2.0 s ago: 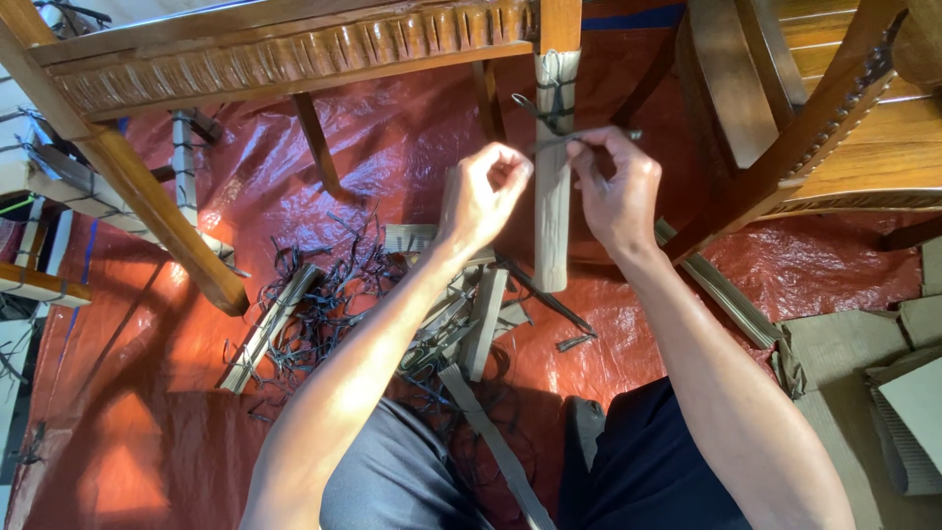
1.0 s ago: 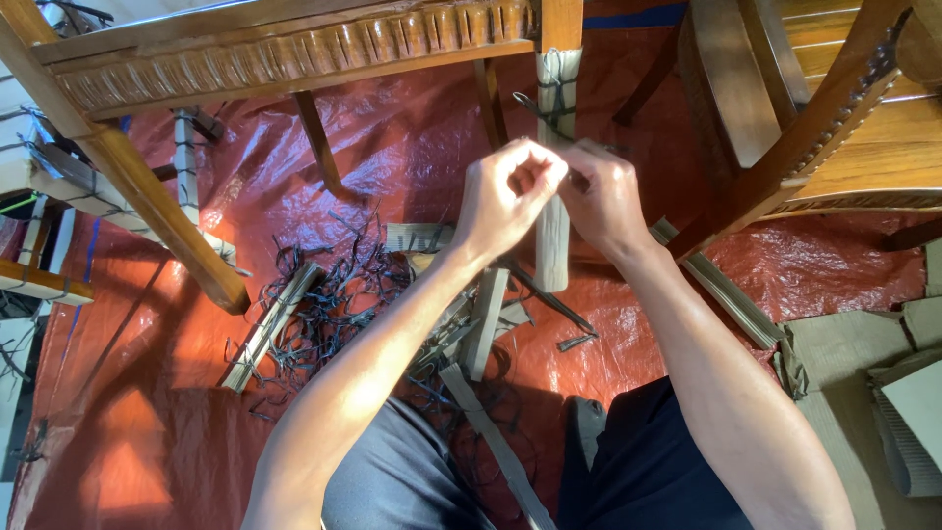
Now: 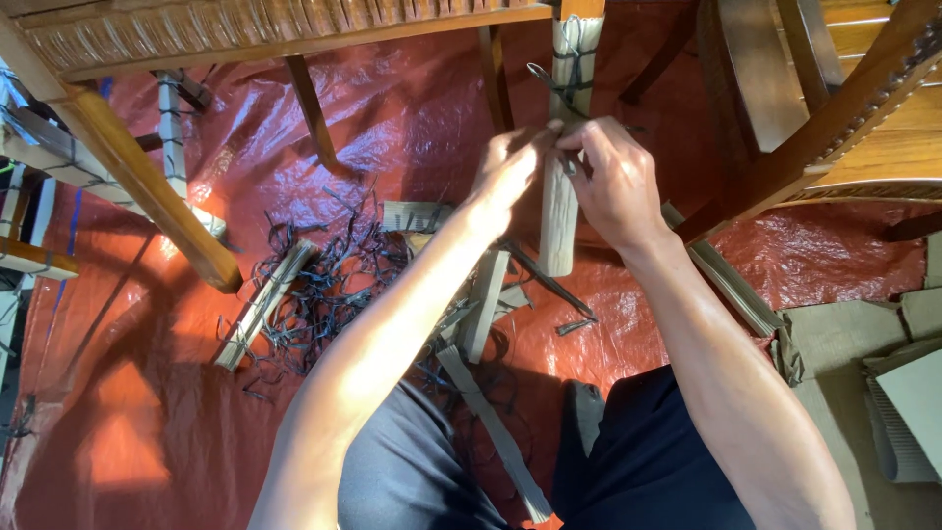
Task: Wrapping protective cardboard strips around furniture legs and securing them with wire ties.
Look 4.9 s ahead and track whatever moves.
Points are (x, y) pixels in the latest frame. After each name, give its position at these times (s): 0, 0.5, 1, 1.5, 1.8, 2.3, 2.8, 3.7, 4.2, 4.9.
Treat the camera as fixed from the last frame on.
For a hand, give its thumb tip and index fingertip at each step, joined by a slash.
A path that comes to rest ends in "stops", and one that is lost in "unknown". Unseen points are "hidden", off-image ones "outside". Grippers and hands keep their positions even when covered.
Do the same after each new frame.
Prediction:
black plastic tie: (561, 141) (567, 130) (565, 130) (561, 129) (562, 124) (561, 122) (564, 131) (564, 129) (568, 126) (594, 126)
left hand: (549, 132)/(559, 136) (508, 119)/(516, 119) (519, 104)/(519, 114) (514, 128)/(520, 130) (560, 150)/(557, 143) (534, 113)/(545, 103) (555, 140)/(551, 132) (535, 127)/(538, 123) (534, 124)/(535, 119) (497, 204)/(495, 202)
right hand: (564, 159)/(570, 141) (607, 134)/(613, 135) (596, 140)/(593, 142) (595, 140)/(585, 132) (565, 124)/(573, 111) (564, 135)/(568, 128) (576, 144)/(581, 125) (587, 136)/(595, 129) (589, 141)/(600, 133) (540, 165)/(547, 155)

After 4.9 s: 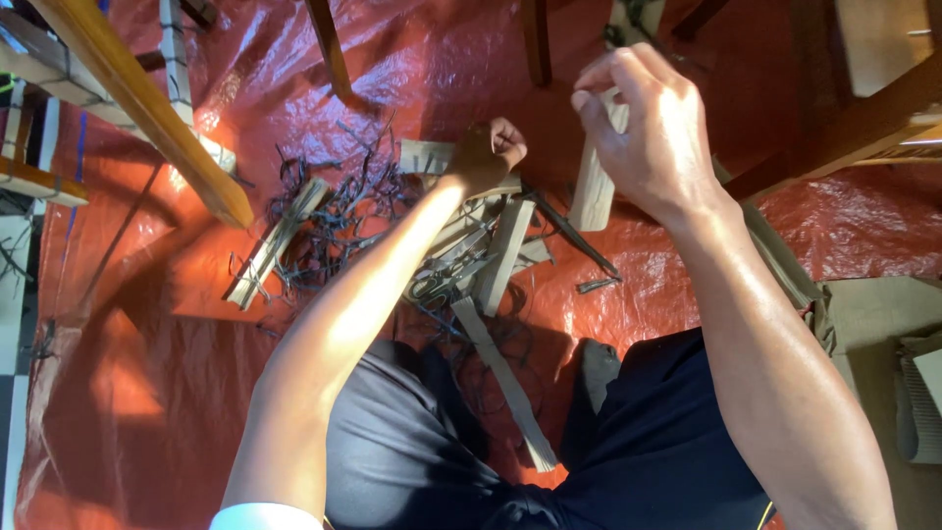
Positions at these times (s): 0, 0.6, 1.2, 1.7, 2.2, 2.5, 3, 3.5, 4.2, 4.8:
bunch of black plastic ties: hidden hidden hidden hidden (419, 247) (419, 237) (401, 260) (401, 200) (500, 131) (588, 117)
left hand: (521, 148)/(519, 145) (528, 261)/(529, 261) (560, 198)/(560, 200) (467, 194)/(474, 187) (393, 253)/(395, 245) (429, 252)/(384, 220) (419, 294)/(405, 262) (391, 213)/(386, 199) (511, 99)/(509, 136) (519, 55)/(521, 76)
right hand: (581, 97)/(592, 85) (543, 154)/(557, 130) (609, 159)/(620, 138) (528, 204)/(541, 184) (475, 272)/(487, 243) (508, 246)/(513, 245) (574, 237)/(599, 229) (506, 149)/(517, 172) (545, 165)/(536, 188) (616, 89)/(544, 150)

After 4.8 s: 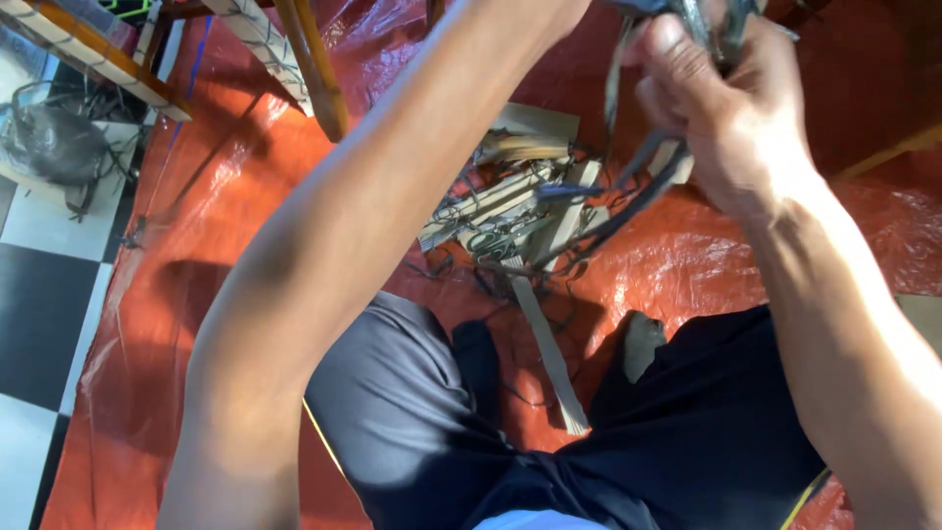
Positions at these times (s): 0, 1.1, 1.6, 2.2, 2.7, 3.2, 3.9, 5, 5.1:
bunch of black plastic ties: (692, 44) (721, 152) (718, 142) (714, 125) (856, 168) (846, 308) (747, 379) (752, 329) (763, 352)
left hand: outside/(625, 11) (501, 131)/(515, 100) (530, 324)/(543, 250) (660, 121)/(688, 102) (675, 150)/(670, 137) (592, 251)/(628, 227) (592, 247)/(590, 248) (659, 314)/(673, 295) (607, 279)/(619, 262)
right hand: outside/(644, 62) (745, 95)/(725, 124) unknown

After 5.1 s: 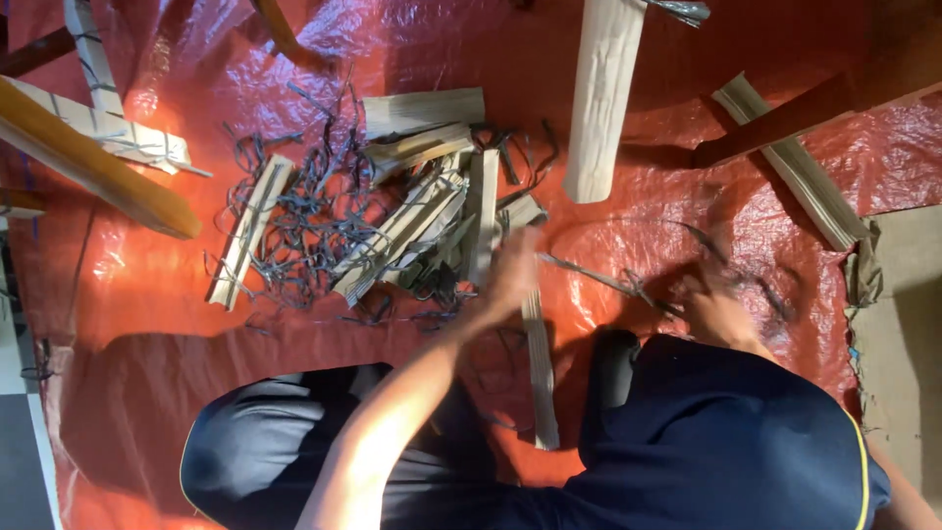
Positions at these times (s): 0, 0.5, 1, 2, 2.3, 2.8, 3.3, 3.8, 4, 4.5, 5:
bunch of black plastic ties: (699, 287) (696, 292) (646, 349) stops
black plastic tie: hidden (500, 206) (487, 158) (571, 70) (567, 64) (632, 138) (625, 100) (608, 96) (598, 112) (606, 84) (602, 109)
folded cardboard strip: (481, 215) (460, 221) (480, 282) stops
left hand: (529, 258)/(537, 236) (515, 233)/(504, 228) (505, 132)/(502, 129) (573, 89)/(605, 86) (552, 64)/(546, 52) (545, 84)/(555, 62) (590, 157)/(594, 151) (589, 82)/(604, 60) (566, 109)/(606, 80) (580, 77)/(497, 101) (563, 82)/(598, 34)
right hand: (688, 312)/(681, 283) (670, 314)/(672, 289) (586, 239)/(579, 195) (632, 83)/(618, 67) (652, 85)/(639, 80) (680, 130)/(659, 101) (621, 113)/(625, 85) (606, 124)/(606, 98) (615, 131)/(612, 99) (645, 123)/(659, 112) (633, 142)/(637, 128)

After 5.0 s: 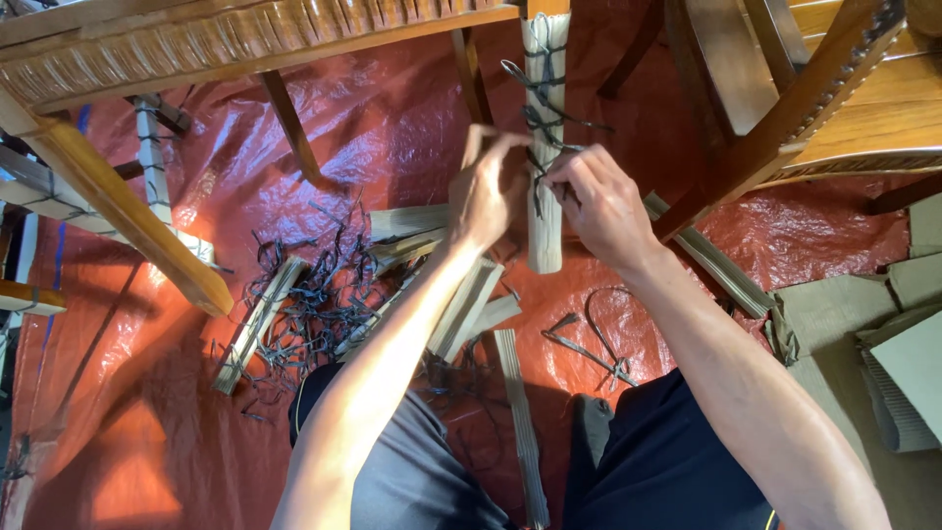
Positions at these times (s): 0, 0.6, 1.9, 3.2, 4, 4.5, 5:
black plastic tie: (539, 177) (538, 181) (542, 161) (539, 164) (540, 161) (523, 165) (537, 148)
left hand: (516, 167)/(532, 138) (534, 170)/(541, 188) (532, 165)/(537, 174) (484, 137)/(494, 143) (511, 171)/(522, 163) (512, 180)/(512, 167) (539, 155)/(535, 137)
right hand: (558, 192)/(556, 179) (554, 186)/(559, 177) (558, 175)/(555, 166) (567, 181)/(575, 170) (556, 172)/(568, 163) (543, 159)/(547, 141) (539, 170)/(540, 152)

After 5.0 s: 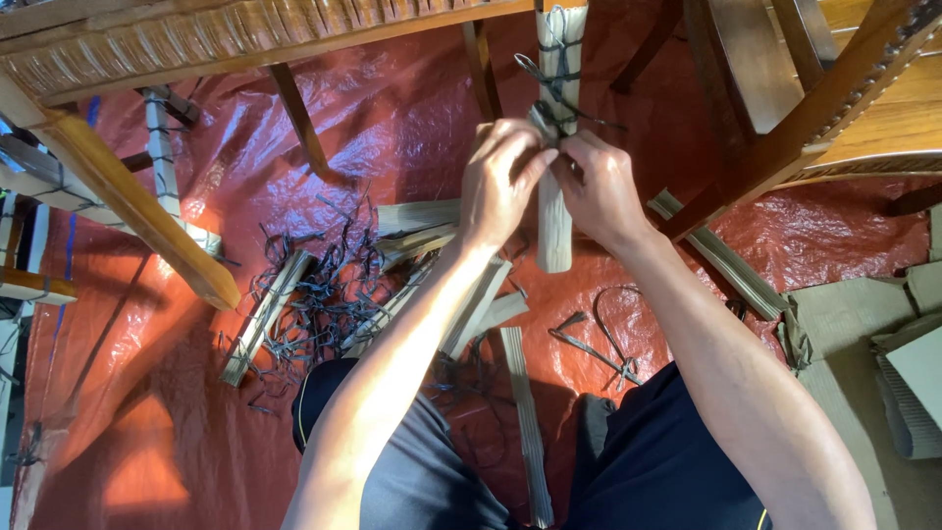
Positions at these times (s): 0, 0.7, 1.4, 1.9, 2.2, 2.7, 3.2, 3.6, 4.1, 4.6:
black plastic tie: (553, 144) (550, 153) (556, 148) (555, 153) (556, 150) (574, 152) stops
black plastic tie: hidden hidden hidden hidden hidden hidden (469, 257) (500, 181) (590, 179) (583, 182)
left hand: (554, 151)/(550, 133) (535, 164)/(542, 153) (526, 160)/(516, 144) (530, 178)/(536, 159) (519, 170)/(517, 160) (491, 209)/(492, 199) (484, 282)/(482, 270) (496, 185)/(503, 167) (519, 185)/(523, 174) (528, 203)/(532, 178)
right hand: (553, 167)/(555, 148) (558, 150)/(568, 140) (564, 161)/(564, 154) (560, 151)/(566, 150) (574, 149)/(583, 131) (595, 170)/(608, 164) (553, 207)/(558, 200) (562, 198)/(560, 195) (612, 174)/(599, 192) (592, 185)/(581, 172)

